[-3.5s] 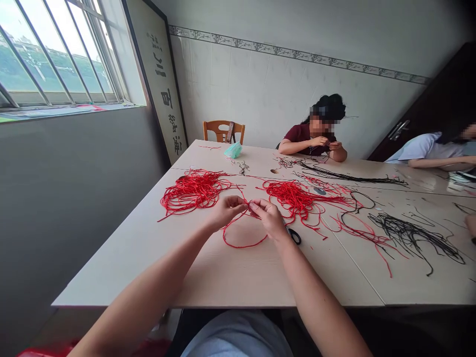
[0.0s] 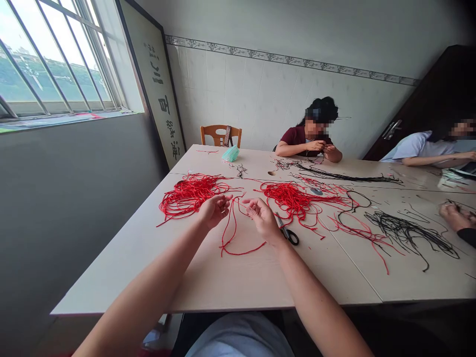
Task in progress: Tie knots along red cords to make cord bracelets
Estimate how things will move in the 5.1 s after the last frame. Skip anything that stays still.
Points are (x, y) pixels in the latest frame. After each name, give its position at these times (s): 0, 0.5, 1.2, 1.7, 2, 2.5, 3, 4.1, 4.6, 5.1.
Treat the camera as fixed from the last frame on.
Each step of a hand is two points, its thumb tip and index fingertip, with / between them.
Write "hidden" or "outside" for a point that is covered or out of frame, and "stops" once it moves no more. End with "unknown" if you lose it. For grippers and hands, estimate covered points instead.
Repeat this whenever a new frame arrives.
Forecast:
looped red cord bracelet: (236, 226) (239, 226) (236, 228) (236, 226) (246, 226) (245, 226) (249, 228) (245, 222) (243, 220) (241, 220)
left hand: (226, 198)/(225, 198) (229, 195)/(225, 197) (243, 206)/(241, 209) (240, 202)/(240, 207) (243, 203)/(247, 208) (248, 205)/(248, 208) (246, 205)/(249, 209) (242, 201)/(247, 206) (245, 207)/(248, 206) (245, 207)/(244, 209)
right hand: (248, 208)/(249, 209) (249, 204)/(252, 208) (245, 205)/(247, 210) (251, 203)/(252, 207) (265, 199)/(267, 203) (260, 201)/(261, 201) (266, 199)/(265, 198) (249, 207)/(249, 206) (253, 206)/(253, 204) (247, 213)/(246, 213)

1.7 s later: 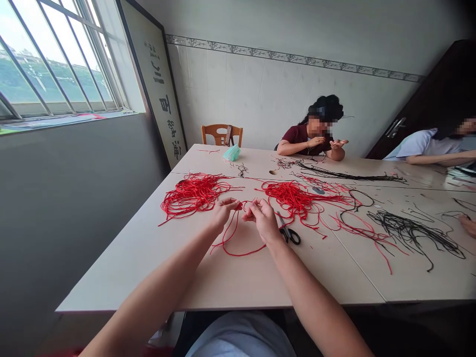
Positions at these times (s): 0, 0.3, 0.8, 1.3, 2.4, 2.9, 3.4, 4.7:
looped red cord bracelet: (237, 226) (247, 226) (246, 225) (251, 228) (247, 222) (245, 219) (242, 220) (249, 226)
right hand: (252, 202)/(254, 206) (267, 199)/(269, 202) (262, 201)/(263, 201) (268, 198)/(267, 197) (251, 207)/(250, 205) (255, 205)/(255, 204) (249, 212)/(248, 212) (250, 210)/(247, 208)

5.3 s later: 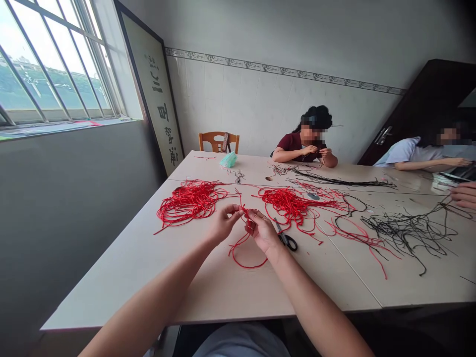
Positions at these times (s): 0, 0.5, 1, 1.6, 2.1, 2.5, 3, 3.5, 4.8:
left hand: (245, 212)/(245, 213) (247, 218)/(245, 223) (244, 213)/(242, 218) (245, 216)/(242, 222) (244, 218)/(244, 223) (239, 219)/(242, 223) (245, 221)/(248, 222) (251, 219)/(250, 225) (239, 207)/(240, 211)
right hand: (249, 213)/(248, 211) (254, 210)/(252, 207) (248, 215)/(244, 213) (246, 216)/(243, 212) (255, 209)/(255, 211) (259, 208)/(261, 209) (260, 207)/(261, 210) (264, 206)/(266, 208) (259, 207)/(259, 206)

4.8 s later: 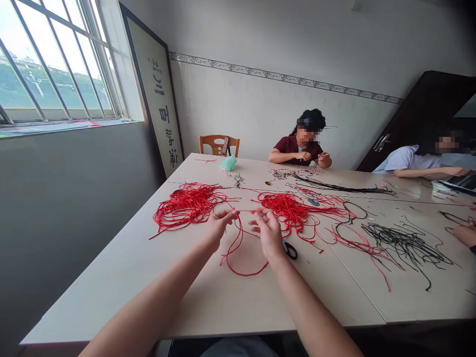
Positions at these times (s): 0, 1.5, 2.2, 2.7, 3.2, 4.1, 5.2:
left hand: (238, 212)/(239, 216) (245, 219)/(245, 221) (244, 223)/(242, 225) (242, 222)/(242, 223) (244, 222)/(246, 223) (243, 219)/(240, 215) (245, 220)/(245, 219)
right hand: (259, 213)/(258, 212) (247, 218)/(246, 219) (245, 224)/(246, 221) (248, 221)/(246, 217) (248, 221)/(252, 216) stops

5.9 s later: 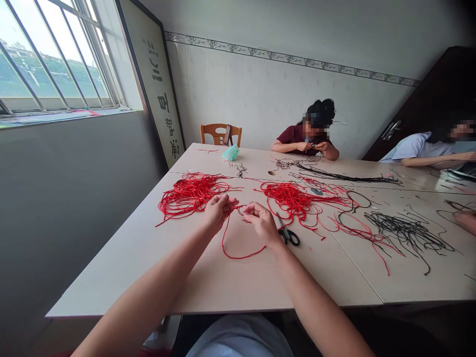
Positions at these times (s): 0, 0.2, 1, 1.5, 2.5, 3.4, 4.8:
looped red cord bracelet: (235, 222) (232, 223) (240, 225) (242, 228) (249, 221) (239, 224) (242, 222)
left hand: (229, 194)/(226, 198) (225, 192)/(222, 196) (244, 204)/(245, 205) (245, 207)/(245, 210) (233, 193)/(240, 198) (246, 204)/(244, 207) (246, 205)/(247, 207)
right hand: (244, 215)/(244, 213) (244, 215)/(243, 213) (254, 208)/(254, 206) (242, 214)/(244, 220) (260, 204)/(255, 205) (252, 208)/(249, 212) (251, 209)/(250, 211)

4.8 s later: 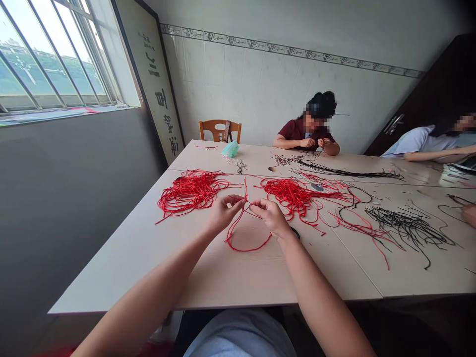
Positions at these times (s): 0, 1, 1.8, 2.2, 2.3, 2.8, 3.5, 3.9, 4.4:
looped red cord bracelet: (242, 219) (245, 219) (244, 219) (246, 221) (248, 221) (246, 228) stops
right hand: (251, 206)/(249, 208) (253, 202)/(252, 204) (249, 204)/(247, 201) (253, 201)/(249, 202) (254, 200)/(249, 201) (249, 205)/(244, 205) (253, 202)/(253, 200) (256, 200)/(256, 199) (251, 205)/(247, 204)

